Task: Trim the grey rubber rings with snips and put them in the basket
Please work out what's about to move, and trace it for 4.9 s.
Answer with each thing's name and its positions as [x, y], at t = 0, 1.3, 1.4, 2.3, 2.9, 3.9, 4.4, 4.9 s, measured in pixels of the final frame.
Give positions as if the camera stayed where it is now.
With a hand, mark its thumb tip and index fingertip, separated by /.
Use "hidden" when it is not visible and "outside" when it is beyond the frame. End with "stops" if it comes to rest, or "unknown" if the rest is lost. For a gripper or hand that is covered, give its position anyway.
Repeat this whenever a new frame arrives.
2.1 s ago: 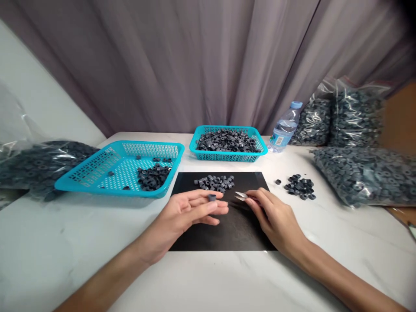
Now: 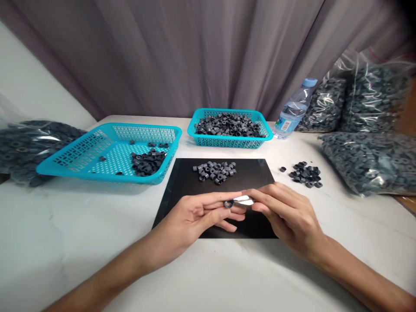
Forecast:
left hand: [237, 209]/[249, 194] [236, 210]/[245, 202] [235, 210]/[245, 203] [236, 213]/[243, 201] [237, 213]/[244, 199] [239, 214]/[248, 203] stops

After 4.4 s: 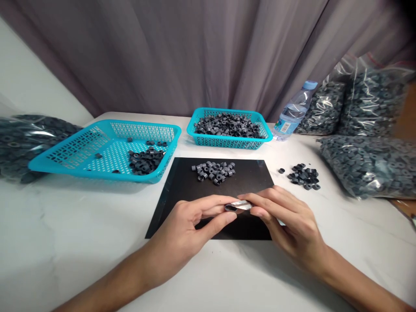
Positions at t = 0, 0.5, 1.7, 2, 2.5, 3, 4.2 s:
pink-handled metal snips: [248, 205] [248, 206] [250, 209] [252, 211] [269, 234] [263, 243] [256, 206]
grey rubber ring: [230, 208] [231, 209] [232, 212] [233, 214] [235, 213] [234, 218] [234, 207]
left hand: [237, 215]/[246, 204] [237, 216]/[246, 203] [237, 220]/[245, 205] [234, 220]/[246, 205] [229, 222]/[247, 198] [239, 238]/[253, 205] [239, 217]/[241, 199]
right hand: [254, 209]/[243, 202] [255, 209]/[242, 201] [255, 213]/[244, 201] [258, 217]/[244, 200] [248, 235]/[242, 204] [260, 228]/[241, 221] [264, 214]/[248, 195]

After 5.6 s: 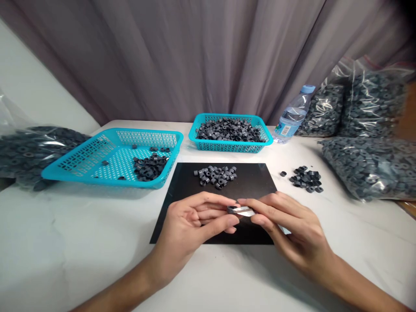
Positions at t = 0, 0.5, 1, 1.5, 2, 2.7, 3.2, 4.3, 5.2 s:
pink-handled metal snips: [251, 211] [251, 212] [251, 211] [251, 210] [272, 180] [260, 185] [257, 187] [254, 187] [258, 194]
grey rubber ring: [232, 211] [232, 211] [232, 210] [233, 211] [233, 208] [227, 197] [226, 198] [222, 196] [227, 201]
left hand: [241, 220]/[237, 205] [241, 219]/[236, 205] [240, 220]/[237, 205] [241, 219]/[236, 205] [241, 218]/[235, 203] [228, 195]/[230, 196] [225, 192]/[234, 193] [220, 189]/[230, 190] [228, 200]/[229, 197]
right hand: [257, 217]/[241, 205] [256, 217]/[242, 204] [256, 217]/[243, 203] [256, 215]/[243, 205] [277, 185]/[264, 189] [263, 187]/[253, 189] [261, 189]/[251, 194] [259, 190]/[249, 191] [261, 199]/[246, 185]

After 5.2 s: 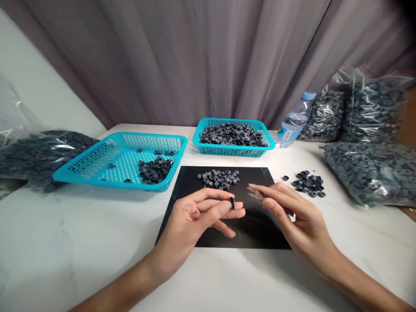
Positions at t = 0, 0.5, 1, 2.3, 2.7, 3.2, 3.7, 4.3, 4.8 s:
pink-handled metal snips: [261, 198] [255, 210] stops
grey rubber ring: [231, 204] [238, 212] stops
left hand: [233, 203]/[233, 200] [239, 212]/[239, 207] stops
right hand: [265, 202]/[250, 188] [261, 215]/[244, 202] [261, 217]/[244, 203] [259, 215]/[242, 202] [260, 219]/[244, 201] [259, 220]/[244, 203] stops

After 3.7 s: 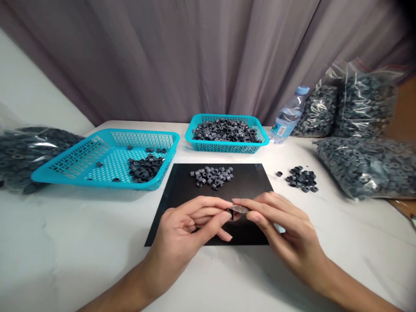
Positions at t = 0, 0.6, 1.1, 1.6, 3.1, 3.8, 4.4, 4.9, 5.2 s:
pink-handled metal snips: [246, 211] [246, 209] [245, 210] [244, 211] [244, 212] [247, 210] [255, 215] [257, 210] [257, 214]
grey rubber ring: [231, 214] [229, 212] [229, 213] [230, 214] [230, 214] [231, 213] [238, 225] [234, 216] [235, 217]
left hand: [228, 215]/[231, 208] [228, 211]/[229, 205] [228, 214]/[229, 207] [229, 214]/[229, 210] [232, 214]/[230, 208] [233, 214]/[230, 209] [241, 222]/[231, 202] [237, 210]/[234, 211] [244, 223]/[235, 210]
right hand: [253, 218]/[236, 204] [252, 215]/[237, 201] [253, 217]/[237, 202] [252, 217]/[237, 203] [251, 218]/[238, 205] [253, 214]/[239, 204] [242, 215]/[237, 226] [246, 209]/[245, 222] [248, 213]/[246, 225]

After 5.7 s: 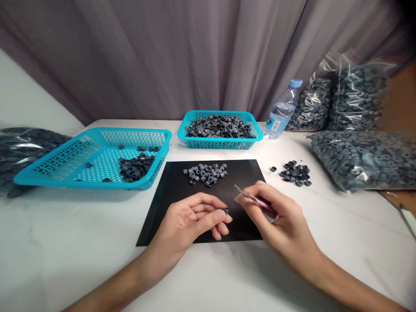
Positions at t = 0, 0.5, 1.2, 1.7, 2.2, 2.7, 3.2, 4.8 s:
pink-handled metal snips: [255, 199] [268, 173] [243, 220] [276, 167] [300, 163] [305, 155] [254, 212] hidden
left hand: [229, 211]/[226, 210] [231, 217]/[238, 214] [222, 204]/[224, 207] [207, 192]/[192, 212] [191, 192]/[193, 179] [173, 176]/[186, 179] [178, 178]/[184, 163] unknown
right hand: [247, 202]/[243, 210] [265, 176]/[265, 179] [228, 218]/[223, 213] [270, 169]/[267, 167] [292, 164]/[296, 171] [298, 156]/[302, 167] [245, 196]/[255, 209] unknown

